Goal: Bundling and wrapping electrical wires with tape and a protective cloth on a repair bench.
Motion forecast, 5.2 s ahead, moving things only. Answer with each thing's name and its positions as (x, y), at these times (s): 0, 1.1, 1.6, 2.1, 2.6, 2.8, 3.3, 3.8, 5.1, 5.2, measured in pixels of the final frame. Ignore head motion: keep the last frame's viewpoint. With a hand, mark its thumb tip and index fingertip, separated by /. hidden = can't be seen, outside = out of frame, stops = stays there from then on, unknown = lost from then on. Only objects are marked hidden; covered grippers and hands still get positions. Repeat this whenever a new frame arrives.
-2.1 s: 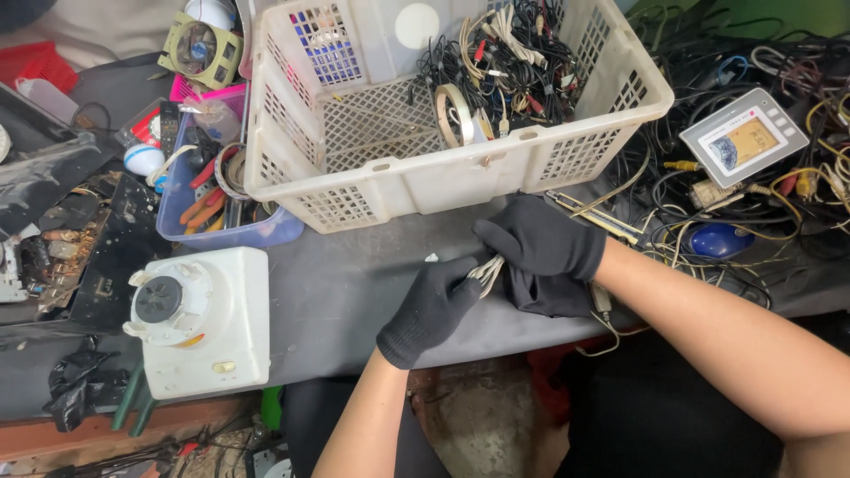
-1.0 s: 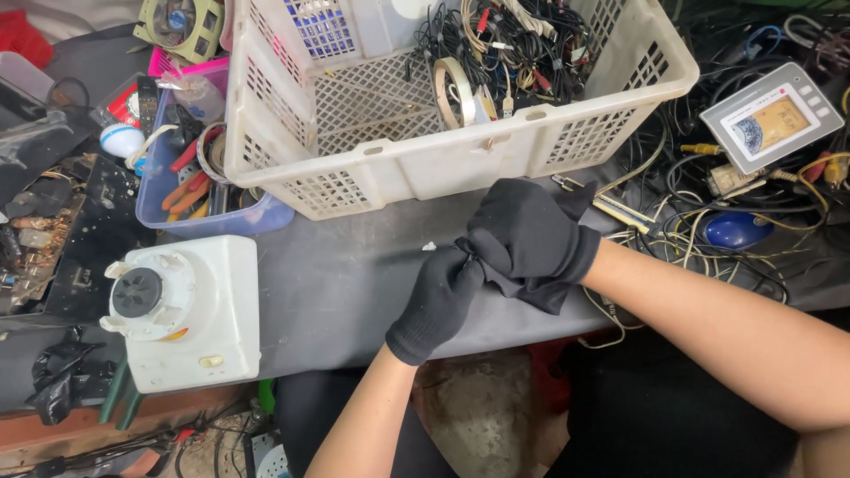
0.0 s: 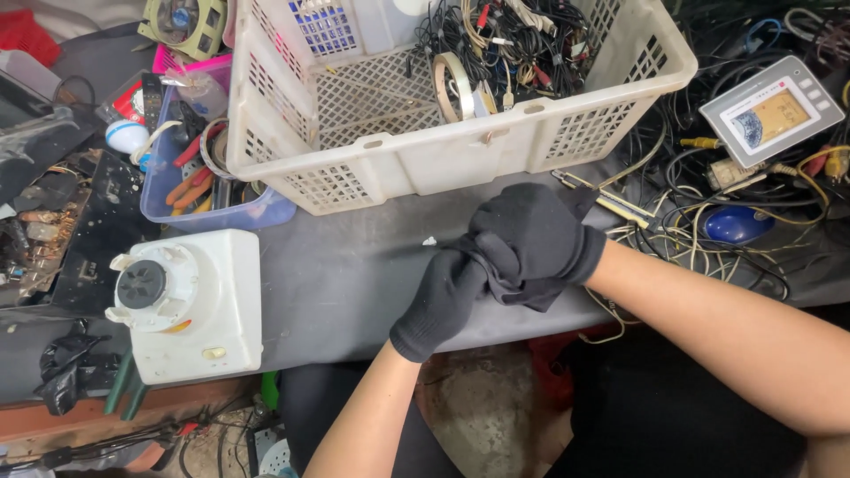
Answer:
coiled off-white wire bundle: hidden (469, 201) (461, 257) (458, 238) (449, 257) (471, 279) (467, 246) (460, 283) (495, 268) (504, 276)
black cloth: (521, 283) (476, 251) (529, 283) (541, 205) (513, 272) (522, 280) (524, 216) (517, 258) (542, 240) (547, 238)
left hand: (481, 264)/(478, 286) (490, 245)/(481, 266) (493, 238)/(482, 272) (448, 225)/(454, 255) (468, 233)/(483, 274) (472, 237)/(483, 277) (463, 226)/(476, 264) (458, 233)/(461, 263) (473, 238)/(466, 268) (471, 238)/(460, 266)
right hand: (469, 254)/(474, 246) (475, 208)/(467, 221) (485, 234)/(505, 264) (558, 147)/(553, 145) (474, 244)/(485, 239) (482, 217)/(504, 251) (540, 165)/(528, 154) (481, 217)/(494, 245) (511, 176)/(512, 208) (506, 173)/(520, 200)

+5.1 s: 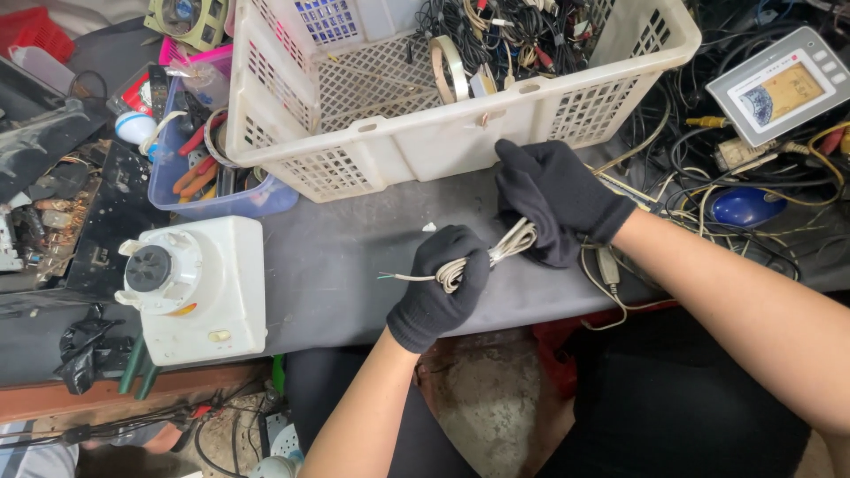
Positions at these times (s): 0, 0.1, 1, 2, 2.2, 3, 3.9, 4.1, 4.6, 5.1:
coiled off-white wire bundle: (494, 254) (503, 262) (398, 230) (425, 234) (428, 234) (473, 226) (494, 261) (487, 241) (453, 202) (444, 187)
black cloth: (542, 226) (548, 224) (458, 247) (482, 228) (464, 236) (526, 196) (544, 227) (531, 224) (504, 278) (509, 254)
left hand: (472, 224)/(465, 254) (470, 224)/(459, 252) (446, 209)/(458, 224) (459, 210)/(462, 250) (453, 217)/(468, 238) (466, 216)/(473, 242) (485, 256)/(467, 280) (488, 231)/(478, 252) (479, 216)/(465, 209) (443, 205)/(459, 221)
right hand: (511, 160)/(512, 193) (505, 158)/(520, 185) (440, 260)/(426, 205) (460, 210)/(447, 181) (445, 223)/(441, 205) (530, 142)/(521, 142) (505, 158)/(516, 166) (500, 148)/(499, 157) (462, 180)/(472, 211) (518, 187)/(520, 204)

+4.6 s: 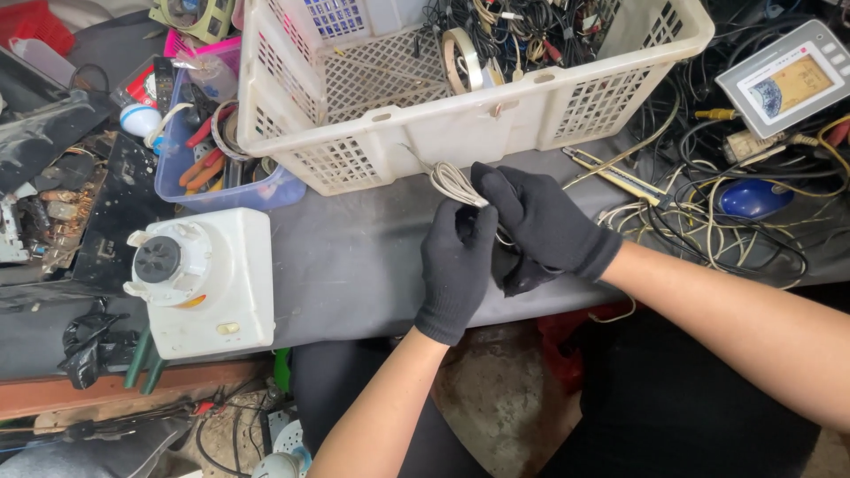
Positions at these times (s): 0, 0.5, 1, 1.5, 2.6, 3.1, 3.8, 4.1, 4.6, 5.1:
coiled off-white wire bundle: (467, 194) (457, 180) (489, 205) (521, 230) (497, 205) (501, 266) (509, 225) (500, 219) (484, 210) (454, 231)
black cloth: (521, 268) (523, 246) (516, 266) (580, 183) (548, 160) (531, 260) (520, 181) (485, 236) (556, 214) (503, 231)
left hand: (492, 208)/(477, 202) (456, 197)/(472, 214) (504, 242)/(505, 258) (510, 250)/(510, 260) (494, 227)/(504, 242) (517, 239)/(509, 271) (509, 239)/(512, 260) (517, 260)/(505, 289) (481, 228)/(483, 241) (488, 231)/(479, 226)
right hand: (479, 171)/(487, 202) (533, 178)/(533, 196) (493, 225)/(492, 217) (608, 100)/(597, 151) (574, 109)/(580, 145) (487, 212)/(517, 229) (550, 147)/(537, 155) (491, 228)/(513, 232) (556, 158)/(541, 150) (495, 224)/(486, 176)

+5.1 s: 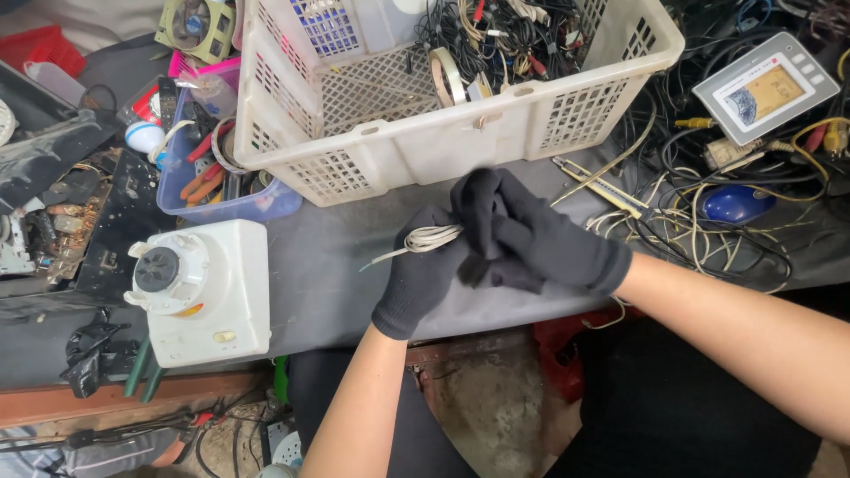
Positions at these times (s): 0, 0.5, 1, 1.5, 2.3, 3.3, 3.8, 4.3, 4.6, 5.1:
coiled off-white wire bundle: (441, 236) (422, 226) (435, 233) (396, 241) (379, 220) outside outside (425, 32) (423, 40) (429, 30)
black cloth: (489, 236) (476, 231) (519, 241) (471, 249) (498, 244) (495, 233) (463, 220) (457, 224) stops
left hand: (473, 237)/(465, 232) (446, 218)/(437, 198) (424, 216)/(422, 214) (442, 214)/(448, 223) (351, 216)/(365, 252) (465, 213)/(447, 218) (430, 193)/(421, 199) (408, 185)/(406, 185) (394, 183)/(394, 176) (405, 184)/(400, 190)
right hand: (480, 230)/(472, 183) (474, 244)/(486, 214) (491, 183)/(489, 202) (439, 251)/(437, 212) (482, 202)/(474, 180) (522, 19)/(517, 13) (452, 17)/(483, 25) (456, 21)/(436, 38) (452, 63)/(439, 67) (452, 51)/(446, 57)

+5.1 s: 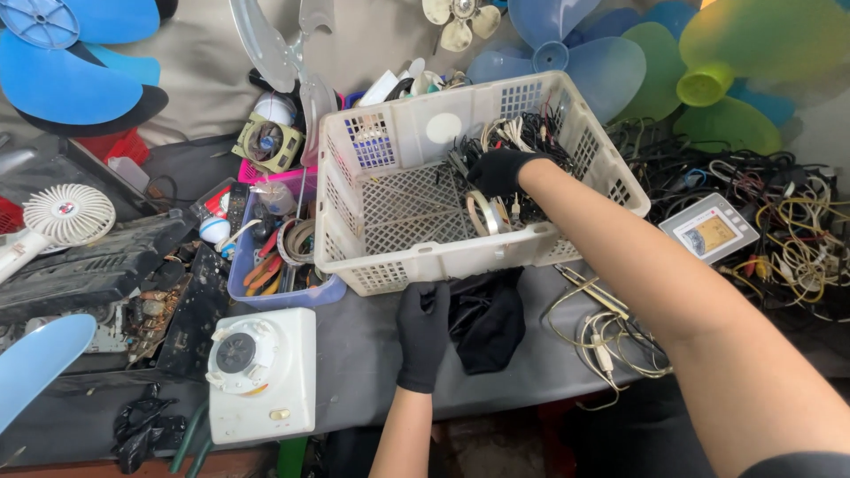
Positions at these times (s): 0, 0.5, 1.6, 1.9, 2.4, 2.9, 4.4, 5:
black cloth: (486, 321) (476, 313) (423, 312) stops
long white cable with inline switch: (602, 355) (602, 355) (602, 355) (609, 355) (608, 338) (588, 346) (506, 319) (550, 296)
left hand: (443, 286)/(438, 290) (468, 316)/(460, 308) (577, 304)/(564, 277) (591, 356)/(580, 350) (648, 343)/(611, 335) (603, 350)/(585, 342) (514, 320)/(520, 314) (522, 300)/(515, 314)
right hand: (476, 184)/(470, 185) (613, 241)/(604, 245) (676, 274)/(664, 262) (629, 342)/(628, 342) (636, 310)/(624, 293) (632, 319)/(625, 303) (688, 281)/(675, 262) (647, 274)/(652, 287)

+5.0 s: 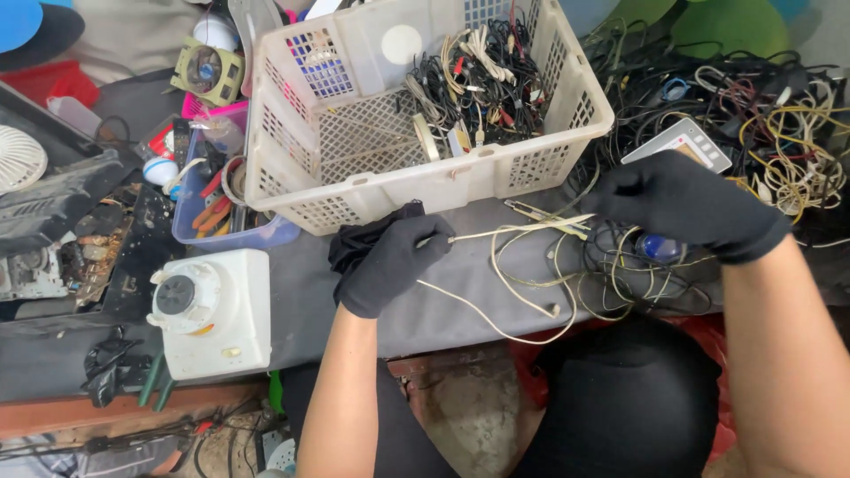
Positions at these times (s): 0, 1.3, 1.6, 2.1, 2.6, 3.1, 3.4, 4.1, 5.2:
long white cable with inline switch: (491, 234) (469, 251) (450, 251) (464, 216) (460, 247) (465, 225) (433, 233) (445, 220) (443, 207)
left hand: (450, 238)/(443, 253) (354, 255)/(354, 267) (446, 259)/(463, 246) (414, 249)/(426, 254) (436, 254)/(438, 263) (430, 253)/(436, 260) (386, 238)/(400, 239) (498, 397)/(485, 418) (527, 428)/(527, 423)
right hand: (590, 207)/(597, 222) (590, 215)/(588, 204) (470, 241)/(461, 212) (504, 196)/(506, 227) (463, 254)/(447, 233) (507, 195)/(503, 207) (456, 252)/(462, 262) (475, 229)/(482, 255) (473, 216)/(474, 239)

